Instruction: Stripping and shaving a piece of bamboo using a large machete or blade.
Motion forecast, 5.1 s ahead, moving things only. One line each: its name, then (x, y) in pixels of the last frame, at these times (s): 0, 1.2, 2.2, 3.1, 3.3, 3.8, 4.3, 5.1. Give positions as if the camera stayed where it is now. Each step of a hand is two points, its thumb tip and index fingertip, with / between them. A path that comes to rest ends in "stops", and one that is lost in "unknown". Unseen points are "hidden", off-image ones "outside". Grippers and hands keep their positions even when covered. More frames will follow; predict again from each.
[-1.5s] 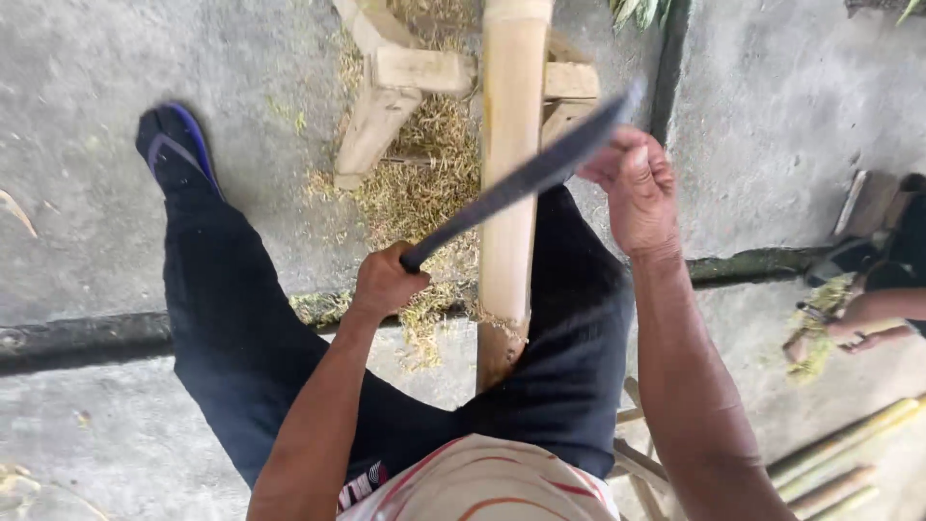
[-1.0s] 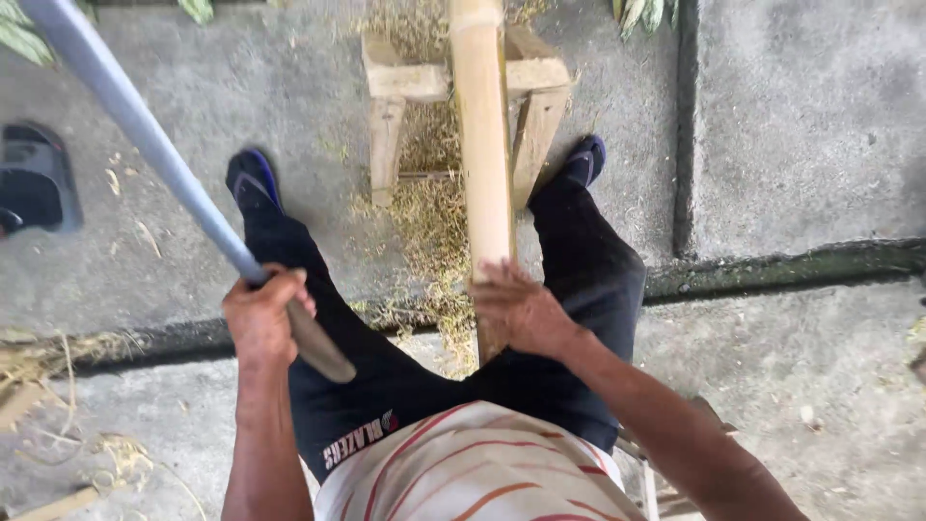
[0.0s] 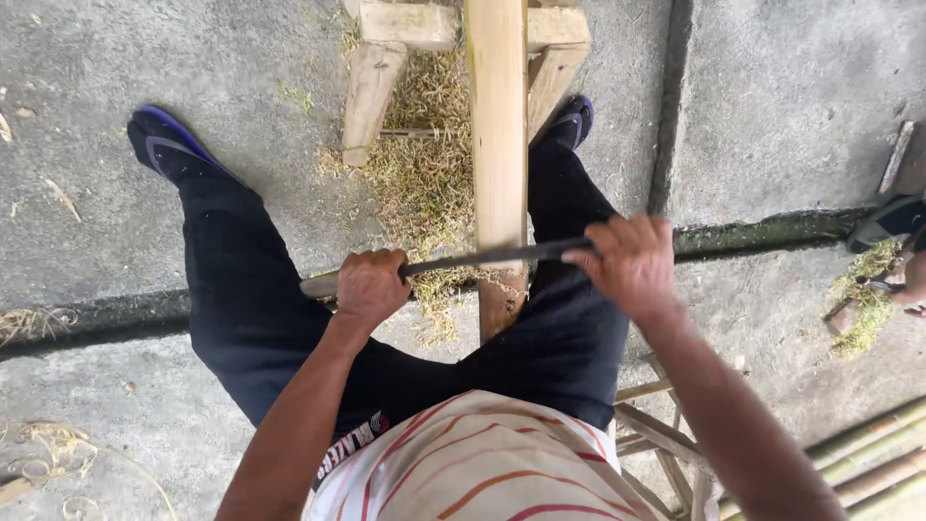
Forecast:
long machete with wooden handle: (470, 260) (457, 250) (448, 230) (460, 240) (458, 250) (460, 245) (347, 179) (261, 309)
partly shaved bamboo pole: (496, 51) (496, 51) (496, 51) (496, 51) (496, 51) (496, 51) (496, 51) (485, 33)
left hand: (404, 277)/(398, 274) (394, 247)/(393, 242) (381, 241)/(374, 235) (384, 257)/(383, 248) (393, 268)/(387, 256) (392, 270)/(386, 257) (344, 286)/(320, 276) (301, 365)/(286, 362)
right hand: (565, 258)/(595, 234) (543, 257)/(554, 229) (562, 230)/(574, 206) (566, 238)/(575, 213) (566, 250)/(574, 221) (570, 241)/(580, 211) (497, 291)/(501, 250) (461, 251)/(459, 260)

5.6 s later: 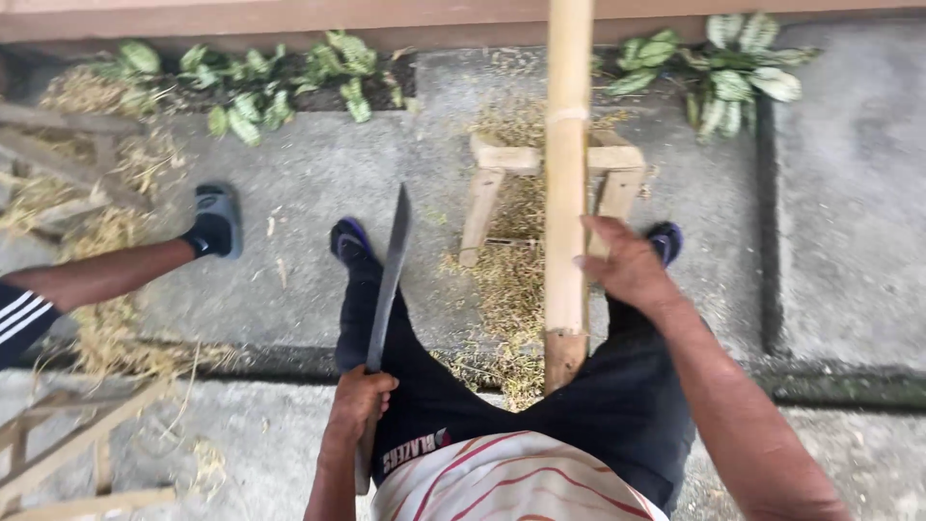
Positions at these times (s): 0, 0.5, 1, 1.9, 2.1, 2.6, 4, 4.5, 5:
long machete with wooden handle: (376, 340) (388, 315) (394, 317) (394, 302) (404, 300) (412, 311) (386, 338) (385, 337) (385, 316)
partly shaved bamboo pole: (567, 152) (567, 152) (567, 152) (589, 178) (589, 163) (553, 138) (559, 167) (560, 151) (560, 151)
left hand: (398, 383)/(388, 380) (405, 368)/(395, 372) (407, 365)/(393, 366) (401, 362)/(395, 364) (410, 362)/(409, 362) (414, 377)/(415, 380) (418, 386)/(413, 390) (418, 383)/(414, 388) (418, 371)/(419, 384)
right hand: (582, 264)/(584, 223) (697, 484)/(720, 456) (671, 418)/(689, 405) (570, 312)/(569, 286) (553, 289)/(558, 267) (525, 263)/(561, 241) (559, 292)/(586, 266) (790, 460)/(776, 449) unknown

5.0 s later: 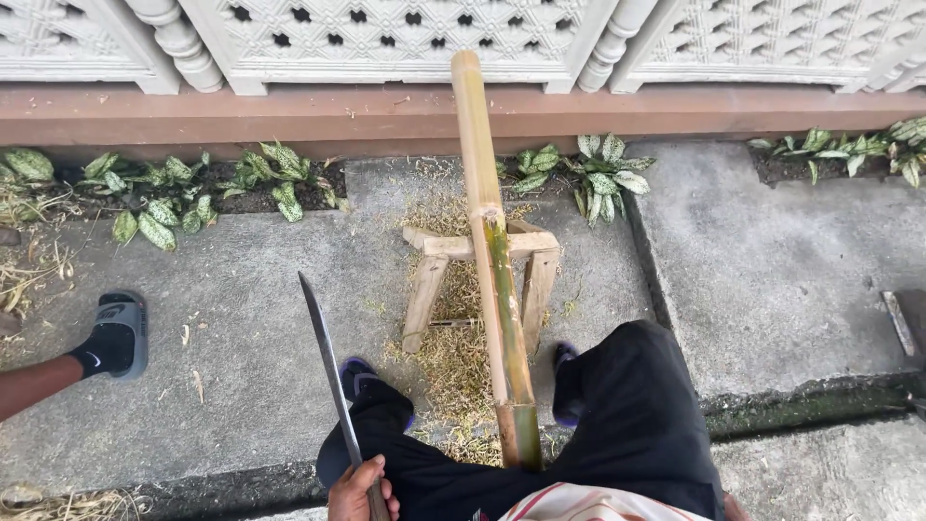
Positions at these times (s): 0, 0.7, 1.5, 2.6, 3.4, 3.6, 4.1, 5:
long machete with wooden handle: (340, 405) (341, 414) (382, 415) (383, 397) (378, 404) (378, 406) (380, 401) (381, 387)
left hand: (379, 457)/(380, 471) (379, 456)/(375, 470) (403, 438)/(399, 454) (407, 425)/(403, 440) stops

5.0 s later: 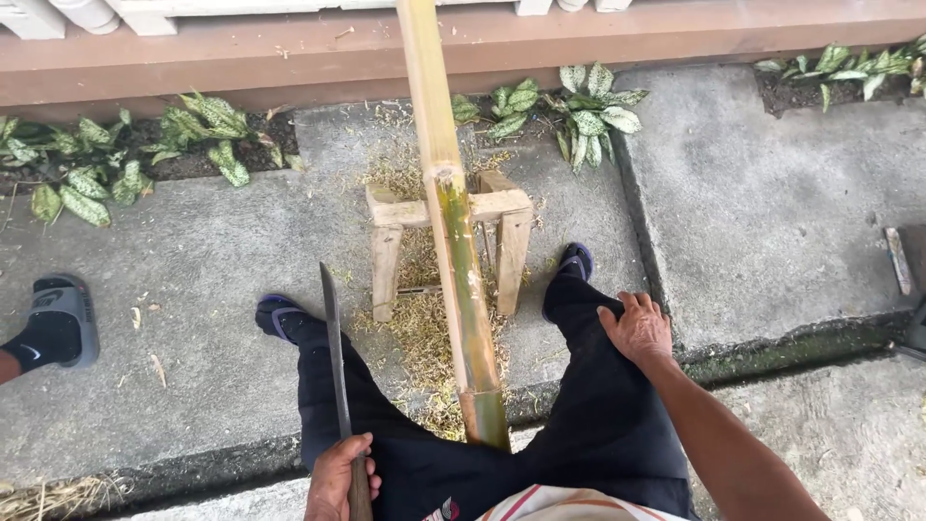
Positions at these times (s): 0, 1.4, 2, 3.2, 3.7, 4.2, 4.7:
long machete with wooden handle: (342, 398) (342, 406) (346, 413) (339, 408) (346, 416) stops

